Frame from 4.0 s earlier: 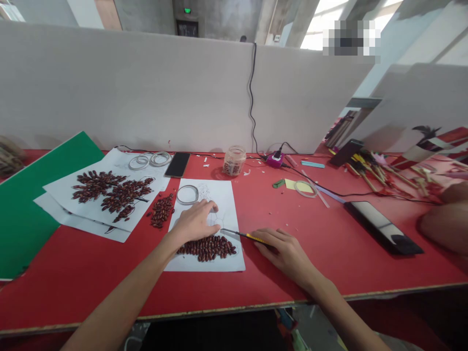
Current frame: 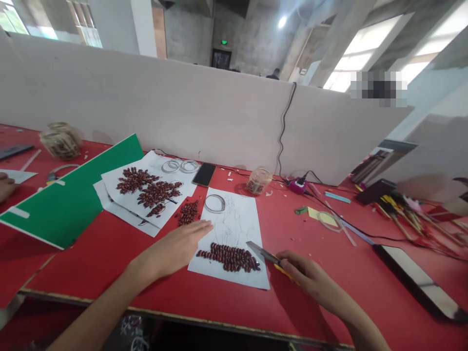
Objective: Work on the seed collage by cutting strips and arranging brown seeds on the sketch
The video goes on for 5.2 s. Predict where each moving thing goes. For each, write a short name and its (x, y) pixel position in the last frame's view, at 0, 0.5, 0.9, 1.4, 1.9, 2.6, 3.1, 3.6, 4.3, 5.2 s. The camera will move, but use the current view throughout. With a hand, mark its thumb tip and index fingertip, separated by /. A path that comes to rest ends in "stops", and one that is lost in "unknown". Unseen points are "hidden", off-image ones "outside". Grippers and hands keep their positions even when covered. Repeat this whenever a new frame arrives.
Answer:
yellow and black utility knife: (274, 260) (283, 235) (279, 222) (287, 229) stops
left hand: (186, 245)/(209, 232) (174, 258)/(203, 238) unknown
right hand: (279, 258)/(277, 268) (289, 237)/(283, 237) (284, 230)/(281, 222) (237, 215)/(231, 205) (235, 215)/(232, 201) (238, 216)/(232, 211) (244, 210)/(244, 213) (255, 209)/(258, 203) (236, 219)/(234, 206) (234, 216)/(229, 217)

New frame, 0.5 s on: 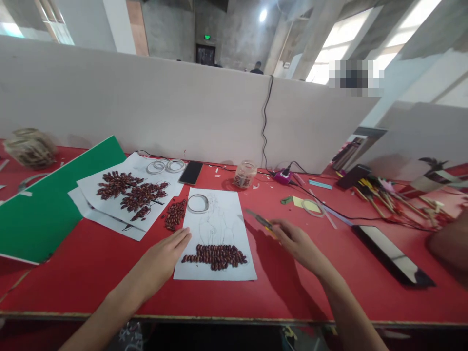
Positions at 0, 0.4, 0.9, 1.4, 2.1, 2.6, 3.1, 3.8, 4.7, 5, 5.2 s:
yellow and black utility knife: (267, 225) (264, 213) (269, 219) stops
right hand: (274, 227)/(269, 228) (270, 220)/(267, 213) (223, 210)/(217, 201) (221, 210)/(217, 197) (224, 211)/(218, 207) (230, 205)/(230, 207) (240, 203)/(244, 196) (223, 214)/(220, 201) (220, 212)/(216, 213) (224, 214)/(220, 216) (224, 213)/(222, 213)

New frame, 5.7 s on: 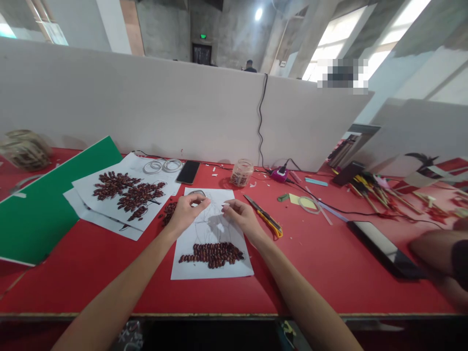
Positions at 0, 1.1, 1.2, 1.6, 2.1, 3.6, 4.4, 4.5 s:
thin white strip: (216, 205) (208, 233) stops
left hand: (211, 200)/(210, 203) (186, 232)/(197, 228) (186, 232)/(197, 228) (185, 233)/(198, 230) (186, 236)/(199, 232) (188, 238)/(201, 235) (180, 240)/(201, 235) (181, 240)/(200, 236)
right hand: (224, 206)/(224, 205) (218, 225)/(221, 238) (218, 225)/(223, 239) (219, 225)/(221, 238) (218, 224)/(220, 238) (218, 232)/(226, 239) (235, 238)/(216, 236) (234, 239)/(219, 238)

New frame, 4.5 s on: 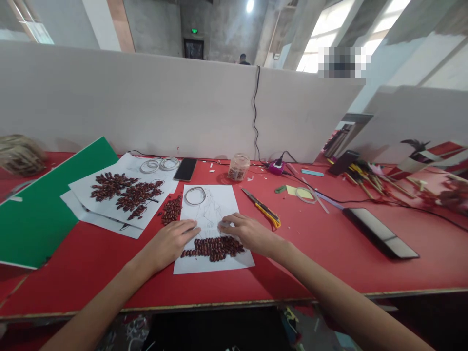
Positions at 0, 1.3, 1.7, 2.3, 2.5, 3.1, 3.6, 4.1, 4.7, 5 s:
thin white strip: (209, 229) (217, 203) (216, 204) (215, 205) (213, 201) (212, 201) (218, 207) (225, 226) stops
left hand: (182, 236)/(200, 231) (215, 206)/(218, 205) (214, 206)/(217, 203) (213, 203)/(215, 209) (204, 199)/(206, 201) (211, 200)/(211, 203) (217, 206)/(216, 208) (214, 208)/(216, 210) (218, 219)/(218, 216) (220, 221)/(218, 216)
right hand: (233, 232)/(218, 232) (220, 205)/(218, 204) (219, 206)/(218, 203) (219, 207)/(216, 210) (221, 208)/(220, 208) (219, 210)/(212, 203) (220, 207)/(222, 211) (232, 222)/(232, 227) stops

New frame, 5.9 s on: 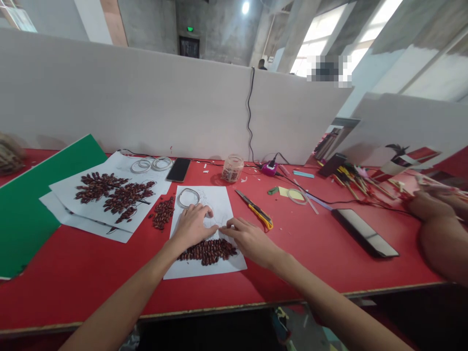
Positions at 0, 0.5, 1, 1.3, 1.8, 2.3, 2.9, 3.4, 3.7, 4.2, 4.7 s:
yellow and black utility knife: (254, 210) (254, 210) (254, 210) (254, 210) (254, 210) (254, 205) (243, 235) (244, 239) stops
left hand: (215, 226)/(211, 218) (214, 226)/(211, 217) (198, 208)/(203, 207) (190, 206)/(192, 207) (192, 210)/(196, 212) (206, 233)/(212, 234) (210, 230)/(210, 236) (210, 231)/(212, 235) (210, 231)/(212, 235) (208, 231)/(212, 234) (206, 232)/(214, 233)
right hand: (235, 236)/(218, 232) (237, 233)/(220, 229) (237, 228)/(227, 228) (226, 196)/(227, 205) (261, 206)/(258, 202) (259, 216)/(259, 212) (249, 239)/(242, 233) (250, 243)/(243, 236) (250, 244)/(242, 236) (254, 245)/(241, 236) (254, 246)/(242, 241)

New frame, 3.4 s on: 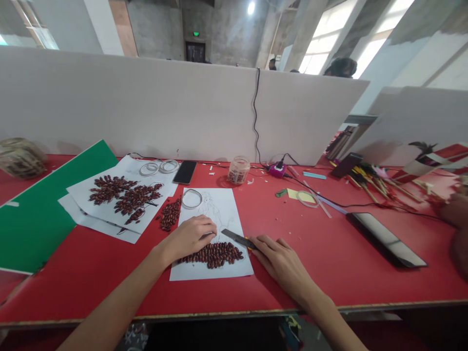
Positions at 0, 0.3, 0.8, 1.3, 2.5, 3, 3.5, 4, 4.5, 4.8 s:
yellow and black utility knife: (249, 244) (250, 245) (251, 244) (251, 244) (258, 237) (255, 239) (256, 239) (256, 240) (262, 240) (265, 240)

